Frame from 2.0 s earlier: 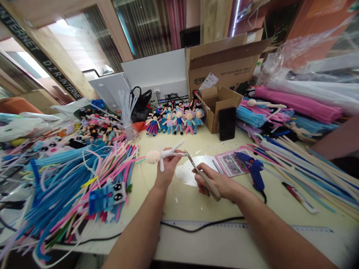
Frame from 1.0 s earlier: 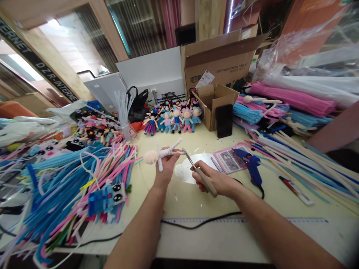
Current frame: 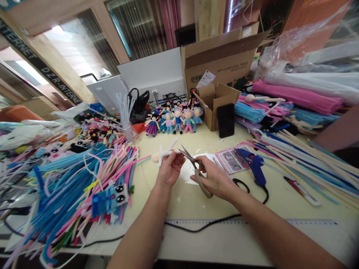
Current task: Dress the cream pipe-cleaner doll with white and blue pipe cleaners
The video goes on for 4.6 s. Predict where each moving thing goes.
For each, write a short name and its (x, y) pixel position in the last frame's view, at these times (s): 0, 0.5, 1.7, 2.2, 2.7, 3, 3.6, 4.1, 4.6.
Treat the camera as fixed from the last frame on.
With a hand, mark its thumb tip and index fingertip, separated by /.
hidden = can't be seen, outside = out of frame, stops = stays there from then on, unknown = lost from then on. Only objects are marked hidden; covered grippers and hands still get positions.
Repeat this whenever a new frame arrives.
cream and white pipe-cleaner doll: (164, 155) (168, 155) (168, 155) (165, 154) (165, 155) (165, 155) (164, 154) (164, 154) (152, 154)
large gray-handled scissors: (197, 170) (196, 170) (196, 168) (197, 167) (197, 167) (197, 167) (197, 167) (198, 167) (203, 164)
left hand: (176, 151)/(175, 152) (178, 152)/(181, 153) (178, 153)/(180, 154) (176, 153)/(176, 154) (178, 155)/(178, 155) (178, 155)/(177, 156) (178, 154)/(177, 155) (178, 154)/(178, 155) (164, 149)/(166, 151)
right hand: (192, 177)/(194, 163) (192, 177)/(193, 162) (193, 174)/(194, 162) (193, 175)/(195, 161) (194, 175)/(195, 162) (194, 174)/(195, 161) (196, 174)/(196, 163) (196, 174)/(197, 164) (206, 167)/(204, 160)

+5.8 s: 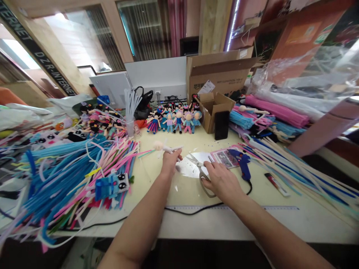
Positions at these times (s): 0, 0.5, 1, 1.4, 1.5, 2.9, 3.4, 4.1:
cream and white pipe-cleaner doll: (165, 149) (177, 147) (175, 146) (173, 152) (172, 152) (163, 145) (160, 145) (162, 150)
large gray-handled scissors: (202, 173) (221, 190) (224, 208) stops
left hand: (182, 150)/(180, 153) (189, 159)/(187, 157) (191, 158)/(183, 155) (186, 157)/(179, 159) (184, 158)/(179, 161) (174, 147)/(168, 152) (171, 145)/(166, 152) (166, 153)/(163, 153)
right hand: (207, 177)/(206, 169) (223, 192)/(223, 186) (215, 176)/(211, 179) (184, 160)/(182, 157) (183, 161)/(181, 160) (203, 160)/(198, 158) (200, 172)/(199, 162) (177, 169)/(176, 160)

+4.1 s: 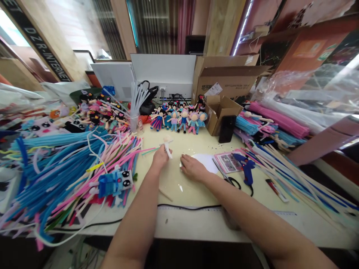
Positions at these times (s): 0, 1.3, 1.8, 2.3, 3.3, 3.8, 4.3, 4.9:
cream and white pipe-cleaner doll: (167, 148) (160, 162) (161, 166) (161, 169) stops
left hand: (171, 151)/(169, 151) (160, 167)/(158, 165) (155, 174)/(157, 162) (181, 212)/(181, 212) (185, 215)/(187, 216) (186, 218)/(185, 222) (185, 217)/(186, 221) (186, 223)/(187, 224)
right hand: (182, 168)/(180, 159) (187, 181)/(188, 167) (192, 190)/(191, 175) (191, 202)/(190, 183) (191, 199)/(188, 181) (188, 217)/(183, 196) (198, 172)/(197, 166) (195, 171)/(196, 162)

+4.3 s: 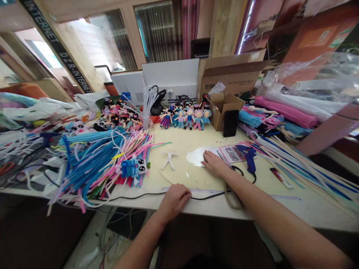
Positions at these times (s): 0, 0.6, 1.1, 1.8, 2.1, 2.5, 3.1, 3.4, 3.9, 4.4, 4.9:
black glue gun power cord: (197, 199) (197, 199) (199, 199) (197, 170) (196, 168) (194, 171) (193, 178) stops
left hand: (190, 194)/(191, 198) (191, 200)/(192, 201) (193, 200)/(193, 201) (193, 172)/(193, 173) (190, 169)/(191, 170) (190, 171)/(191, 170) (194, 217)/(199, 219) (195, 206)/(201, 208) (198, 207)/(202, 202) (196, 208)/(200, 199) (196, 210)/(197, 207)

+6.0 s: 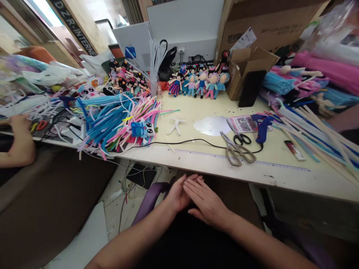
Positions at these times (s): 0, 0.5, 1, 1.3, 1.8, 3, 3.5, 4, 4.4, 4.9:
cream and white pipe-cleaner doll: (176, 124) (176, 124) (176, 124) (176, 124) (176, 124) (176, 124) (176, 124) (176, 124) (176, 124) (187, 112)
left hand: (189, 173)/(197, 174) (186, 142)/(197, 137) (188, 135)/(198, 129) (187, 134)/(198, 128) (189, 134)/(199, 131) (225, 56)/(227, 53) (258, 48)/(256, 46) (244, 44)/(249, 36) (176, 111)/(175, 115) (189, 113)/(185, 115)
right hand: (188, 211)/(184, 187) (185, 198)/(187, 165) (196, 180)/(192, 157) (199, 174)/(192, 152) (205, 160)/(200, 138) (228, 153)/(224, 140) unknown

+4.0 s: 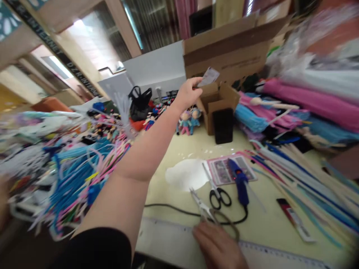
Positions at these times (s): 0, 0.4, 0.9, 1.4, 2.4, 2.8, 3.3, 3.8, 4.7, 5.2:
cream and white pipe-cleaner doll: (148, 177) (148, 177) (155, 166) (170, 159) (174, 166) (175, 168) (175, 167) (167, 160) (165, 158) (164, 157)
left hand: (198, 94)/(202, 86) (140, 169)/(139, 174) (150, 174)/(148, 175) (164, 166)/(171, 164) (172, 168)/(175, 167) (171, 171)/(173, 171) (171, 168)/(176, 168) (165, 163)/(166, 163) (161, 157)/(163, 157) (161, 157)/(162, 158)

